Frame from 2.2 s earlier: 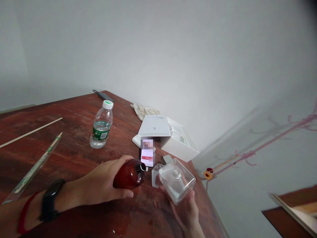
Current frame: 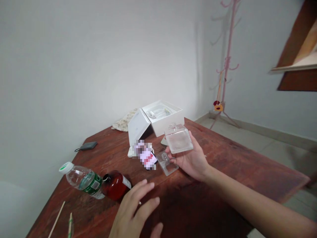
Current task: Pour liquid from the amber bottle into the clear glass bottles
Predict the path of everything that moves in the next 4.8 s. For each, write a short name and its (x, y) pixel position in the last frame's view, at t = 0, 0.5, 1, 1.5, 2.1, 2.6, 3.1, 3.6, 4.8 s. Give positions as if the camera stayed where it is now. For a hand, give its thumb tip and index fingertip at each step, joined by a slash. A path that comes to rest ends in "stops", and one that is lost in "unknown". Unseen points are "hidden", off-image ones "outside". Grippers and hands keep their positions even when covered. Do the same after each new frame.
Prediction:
square clear glass bottle: (168, 163) (169, 165) (169, 165) (172, 181) (171, 211) (167, 211) (163, 210) (162, 195) (162, 197)
right hand: (186, 131)/(167, 139) (188, 130)/(170, 139) (190, 129)/(172, 137) (189, 130)/(171, 138) (186, 132)/(170, 139) (183, 136)/(172, 140) stops

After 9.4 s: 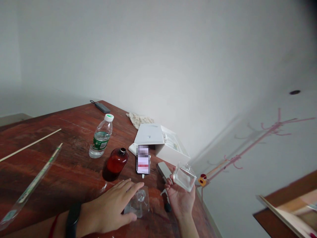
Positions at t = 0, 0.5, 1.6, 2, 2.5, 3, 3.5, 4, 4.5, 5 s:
square clear glass bottle: (184, 178) (184, 178) (184, 178) (178, 177) (169, 176) (163, 179) (162, 181) (162, 183) (163, 184) (165, 187)
square clear glass bottle: (137, 202) (137, 203) (137, 203) (138, 201) (139, 192) (138, 188) (138, 191) (138, 192) (138, 194) (138, 196)
left hand: (130, 219)/(143, 186) (130, 219)/(143, 186) (130, 220)/(143, 186) (131, 217)/(143, 183) (139, 203)/(141, 176) (142, 195)/(138, 168) (141, 196)/(136, 168) (141, 199)/(138, 172) (141, 202)/(140, 175) (139, 205)/(141, 177)
right hand: (190, 177)/(177, 169) (190, 177)/(177, 169) (190, 178)/(177, 171) (188, 178)/(176, 171) (178, 181)/(169, 172) (170, 188)/(164, 169) (166, 190)/(163, 168) (165, 193)/(164, 168) (164, 194)/(164, 167) (165, 197)/(167, 168)

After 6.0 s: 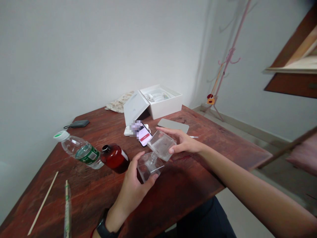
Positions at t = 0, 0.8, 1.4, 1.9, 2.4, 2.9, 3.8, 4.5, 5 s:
left hand: (154, 173)/(144, 153) (157, 180)/(146, 155) stops
right hand: (168, 154)/(155, 129) (170, 153)/(160, 129) (170, 154)/(162, 128) (170, 153)/(163, 127) (169, 156)/(163, 127) (169, 156)/(163, 128) (165, 159)/(155, 134) (166, 160)/(153, 133) (165, 161)/(153, 133)

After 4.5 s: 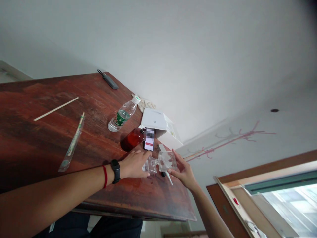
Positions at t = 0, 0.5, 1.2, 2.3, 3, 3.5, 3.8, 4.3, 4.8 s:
right hand: (168, 171)/(171, 151) (167, 171)/(171, 150) (168, 170)/(171, 149) (167, 170)/(169, 148) (167, 170)/(167, 147) (167, 170)/(166, 147) (167, 171)/(165, 148) (166, 169)/(165, 147) (165, 173)/(165, 153)

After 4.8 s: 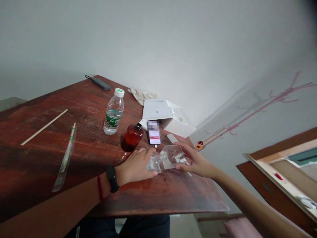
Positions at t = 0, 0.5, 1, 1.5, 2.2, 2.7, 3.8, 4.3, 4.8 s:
square clear glass bottle: (173, 157) (176, 142) (178, 137) (184, 136) (181, 138) (179, 138) stops
right hand: (176, 168)/(172, 145) (176, 146)/(175, 140) (180, 141)/(178, 139) (186, 137)/(182, 137) (182, 140)/(179, 135) (179, 140)/(176, 134) stops

